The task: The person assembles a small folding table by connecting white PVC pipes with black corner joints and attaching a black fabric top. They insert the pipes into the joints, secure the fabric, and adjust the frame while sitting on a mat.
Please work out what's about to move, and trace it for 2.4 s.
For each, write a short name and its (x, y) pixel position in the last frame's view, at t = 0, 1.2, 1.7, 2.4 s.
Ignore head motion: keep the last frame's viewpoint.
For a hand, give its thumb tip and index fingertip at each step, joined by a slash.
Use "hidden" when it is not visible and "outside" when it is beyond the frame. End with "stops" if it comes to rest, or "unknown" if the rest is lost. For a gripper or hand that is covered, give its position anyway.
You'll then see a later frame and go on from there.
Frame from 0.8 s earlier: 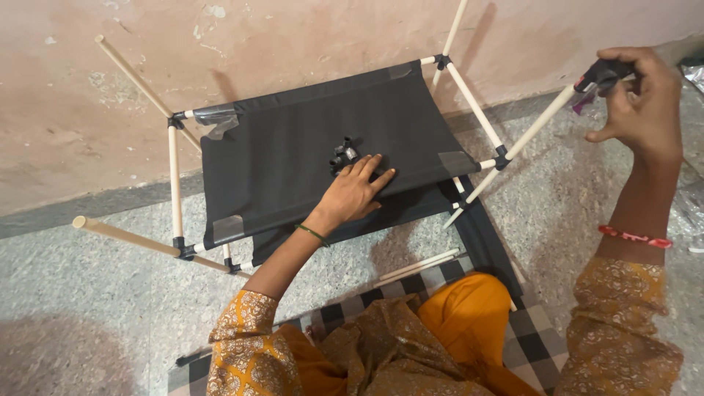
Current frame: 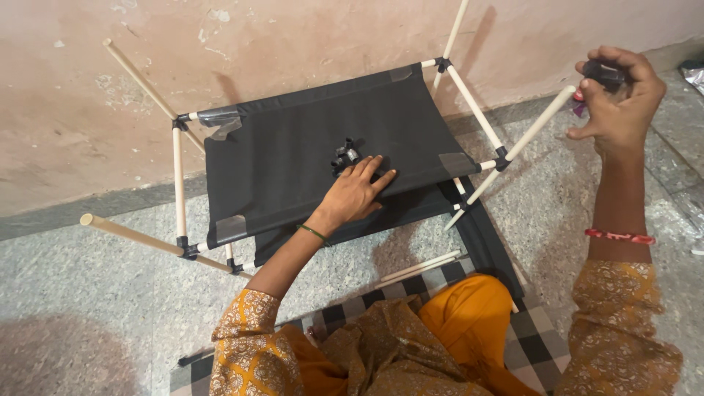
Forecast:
black plastic corner joint: (604, 74) (617, 59) (577, 74) (567, 86)
right hand: (589, 77)/(604, 54) (599, 69)/(618, 45) (579, 84)/(583, 60) (563, 104)/(583, 66)

